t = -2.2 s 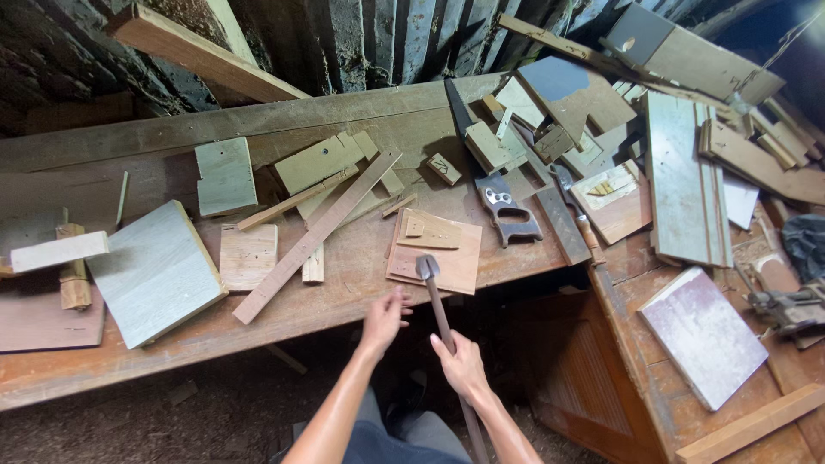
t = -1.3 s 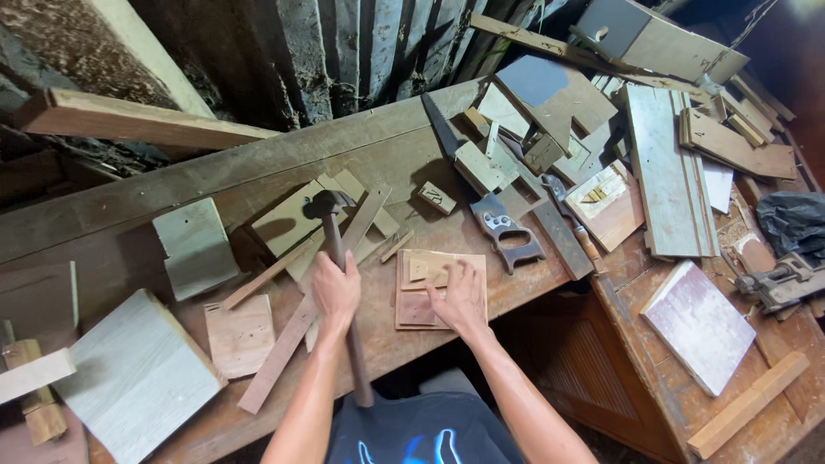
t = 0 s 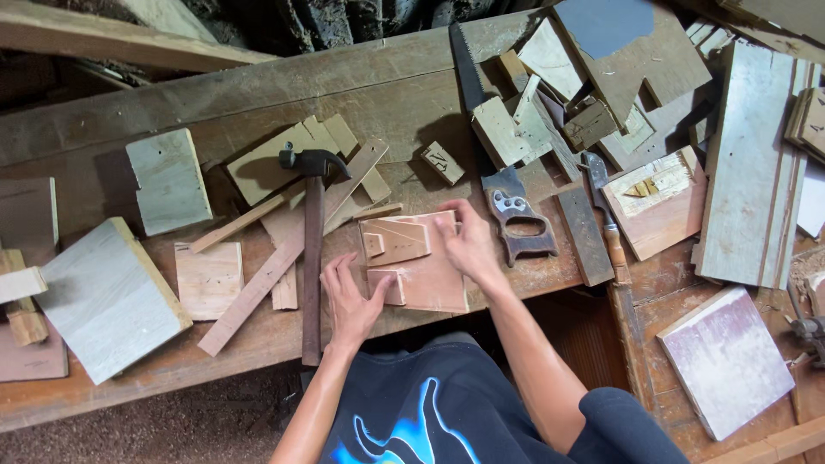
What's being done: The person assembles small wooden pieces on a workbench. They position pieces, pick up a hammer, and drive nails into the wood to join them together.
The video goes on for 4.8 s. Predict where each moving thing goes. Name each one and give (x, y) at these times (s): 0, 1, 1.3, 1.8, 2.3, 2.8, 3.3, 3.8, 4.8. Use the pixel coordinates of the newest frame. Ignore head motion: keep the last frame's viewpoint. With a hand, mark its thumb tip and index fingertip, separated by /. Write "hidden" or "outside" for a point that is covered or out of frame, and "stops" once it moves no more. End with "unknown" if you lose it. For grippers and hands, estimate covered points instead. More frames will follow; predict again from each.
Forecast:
pale rectangular wood block: (499, 131) (499, 131) (499, 131) (499, 131) (499, 131) (499, 131) (499, 131) (499, 131) (514, 121)
grey-white square board with attached strip: (530, 129) (530, 129) (530, 129) (530, 129) (530, 129) (530, 129) (530, 129) (530, 129) (548, 139)
left hand: (390, 280)/(352, 254) (373, 283)/(355, 274) (379, 287)/(357, 271) (381, 285)/(363, 265) (392, 279)/(365, 252) (394, 278)/(379, 239) (412, 289)/(404, 255) (469, 254)/(467, 240) (520, 147)/(515, 136)
right hand: (438, 219)/(441, 206) (429, 224)/(441, 201) (400, 253)/(418, 212) (411, 241)/(423, 217) (430, 269)/(437, 234) (428, 269)/(442, 231) (437, 270)/(474, 239) (482, 268)/(484, 270) (535, 173)/(563, 151)

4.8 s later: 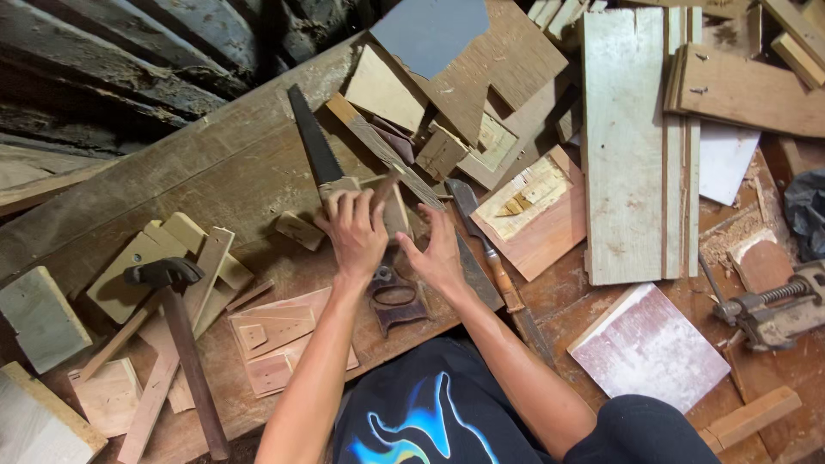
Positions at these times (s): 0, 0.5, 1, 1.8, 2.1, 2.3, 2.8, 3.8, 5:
pale rectangular wood block: (343, 201) (305, 280) (315, 306) (283, 336) (285, 330) (287, 330) (299, 332) (279, 361) (269, 344)
grey-white square board with attached strip: (387, 209) (350, 269) (354, 303) (326, 322) (331, 327) (333, 328) (346, 327) (332, 333) (345, 322)
left hand: (379, 207)/(371, 198) (287, 266)/(272, 252) (314, 391)/(277, 316) (314, 354)/(275, 326) (321, 356)/(282, 331) (322, 356)/(286, 330) (325, 358)/(289, 330) (301, 353)/(267, 320) (296, 349)/(272, 314)
right hand: (399, 233)/(424, 204) (366, 276)/(368, 266) (367, 316)/(367, 300) (345, 336)/(344, 315) (345, 343)/(351, 318) (341, 345)/(346, 319) (352, 340)/(360, 320) (347, 350)/(355, 337) (350, 347)/(351, 297)

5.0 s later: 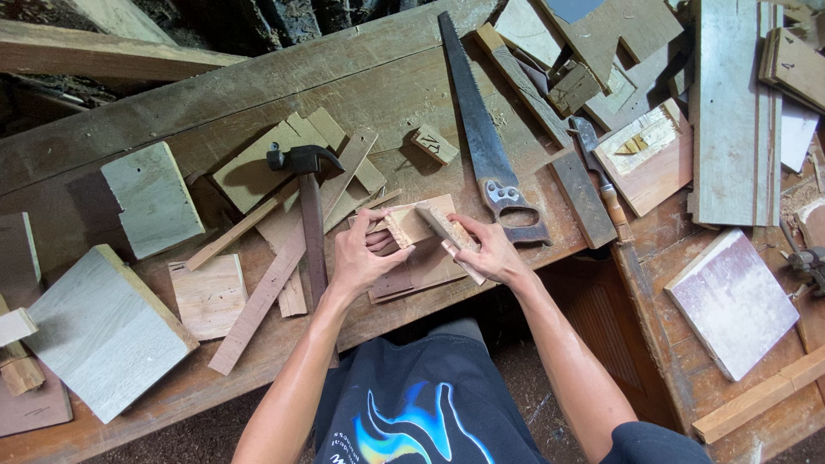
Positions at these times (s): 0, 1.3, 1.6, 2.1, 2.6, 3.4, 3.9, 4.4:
pale rectangular wood block: (405, 228) (385, 226) (397, 235) (414, 242) (432, 262) stops
grey-white square board with attached strip: (449, 235) (491, 217) (485, 173) (490, 163) stops
left hand: (409, 250)/(386, 215) (383, 238)/(366, 209) (400, 249)/(375, 221) (383, 233)/(390, 247) (420, 273)/(413, 273) (417, 289)/(404, 247) (427, 286)/(409, 247) (427, 289)/(407, 246)
right hand: (457, 255)/(452, 214) (506, 222)/(498, 213) (518, 179)/(548, 162) (447, 247)/(448, 230) (459, 249)/(464, 247) (456, 244)/(465, 244) stops

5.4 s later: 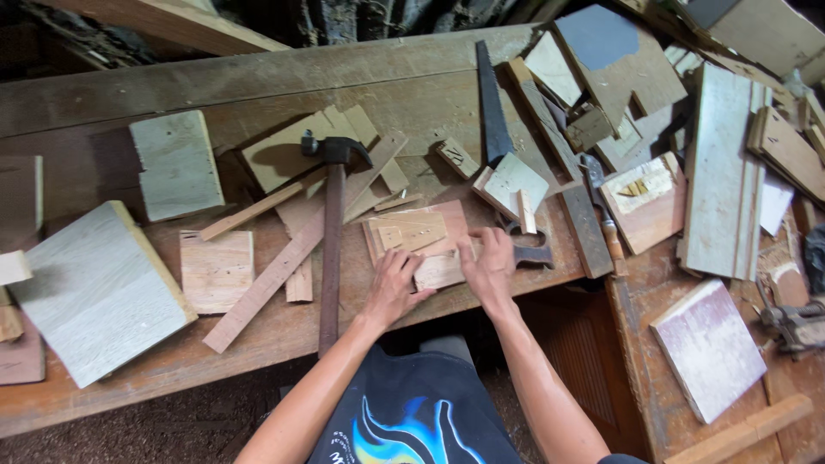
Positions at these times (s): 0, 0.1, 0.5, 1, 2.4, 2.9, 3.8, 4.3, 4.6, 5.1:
claw hammer with wooden handle: (333, 224) (333, 224) (324, 220) (374, 188) (502, 312) (503, 308) (502, 303) (500, 313) (520, 320) (511, 322)
left hand: (430, 293)/(420, 259) (427, 288)/(422, 258) (427, 285)/(410, 249) (421, 279)/(411, 255) (426, 282)/(419, 246) (426, 283)/(419, 244) (423, 283)/(418, 247) (426, 282)/(421, 246) (428, 287)/(419, 245) (425, 277)/(407, 240)
right hand: (457, 245)/(470, 234) (410, 244)/(420, 234) (310, 232)/(318, 231) (373, 209)/(383, 202) (495, 310)/(490, 330) (496, 308)/(485, 326) (493, 303)/(481, 322) (492, 303)/(481, 320) (512, 311)/(495, 338) (505, 316)/(492, 341)

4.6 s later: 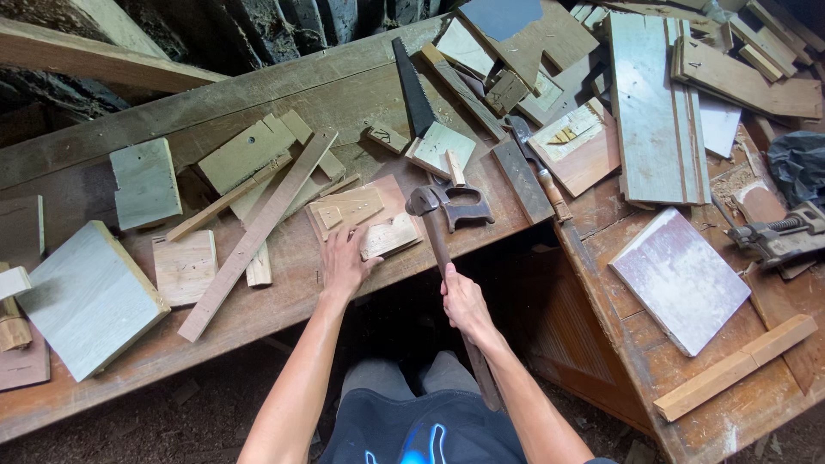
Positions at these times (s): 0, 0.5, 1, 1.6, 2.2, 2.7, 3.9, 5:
claw hammer with wooden handle: (442, 258) (440, 265) (428, 267) (431, 250) (432, 257) (433, 264) (420, 226) (434, 226)
pale rectangular wood block: (388, 236) (382, 239) (379, 239) (380, 234) (382, 236) (380, 237) (384, 250) (378, 260)
short thin wooden stick: (339, 186) (339, 186) (339, 186) (339, 186) (339, 186) (339, 186) (339, 186) (360, 182)
left hand: (381, 266)/(364, 227) (376, 257)/(352, 224) (366, 246)/(317, 244) (365, 246)/(315, 241) (370, 246)/(316, 238) (370, 243)/(307, 244) (375, 273)/(360, 237) (350, 203)/(354, 188)
right hand: (452, 264)/(446, 297) (449, 274)/(448, 305) (435, 270)/(436, 298) (440, 266)/(439, 290) (441, 268)/(441, 293) (442, 271)/(440, 296) (427, 228)/(423, 258) (438, 234)/(431, 263)

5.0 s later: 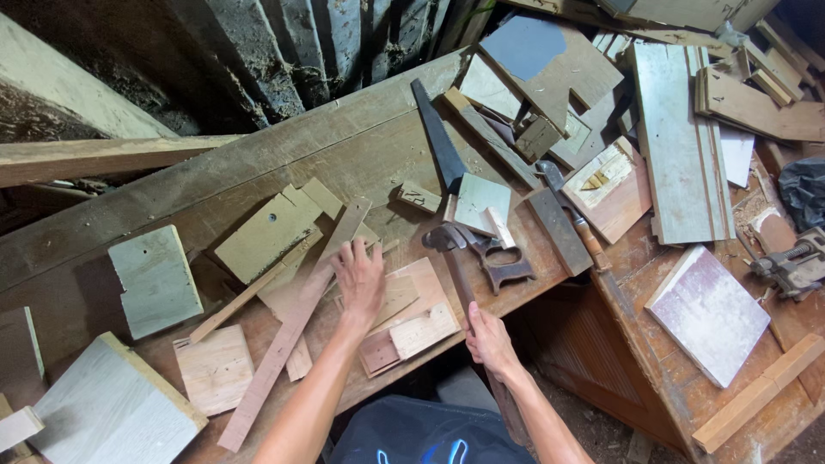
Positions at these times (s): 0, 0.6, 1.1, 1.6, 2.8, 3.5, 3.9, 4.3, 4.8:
claw hammer with wooden handle: (467, 294) (477, 301) (475, 317) (458, 324) (434, 322) (319, 325) (302, 315) (311, 319) (339, 311)
short thin wooden stick: (385, 249) (404, 333) (409, 333) (409, 339) (401, 341) (401, 341) (401, 341) (401, 341) hidden
long pinkish wooden slat: (295, 324) (295, 324) (295, 324) (295, 324) (295, 324) (246, 346) (255, 317) (237, 304) (237, 304)
small narrow wood block: (298, 358) (298, 358) (298, 358) (298, 358) (298, 358) (298, 358) (298, 358) (272, 360) (257, 357)
left hand: (372, 266)/(375, 250) (406, 340)/(404, 332) (403, 347)/(389, 328) (411, 355)/(396, 330) (387, 361)/(370, 347) (236, 379)/(207, 371) (240, 356)/(217, 336) (267, 356)/(233, 355) (268, 373)/(237, 363)
right hand: (473, 305)/(466, 332) (486, 306)/(488, 333) (484, 322)/(492, 348) (465, 327)/(472, 352) (445, 326)/(453, 351) (324, 333)/(343, 351) (305, 321)/(321, 341) (314, 325)/(329, 345) (343, 317)/(356, 341)

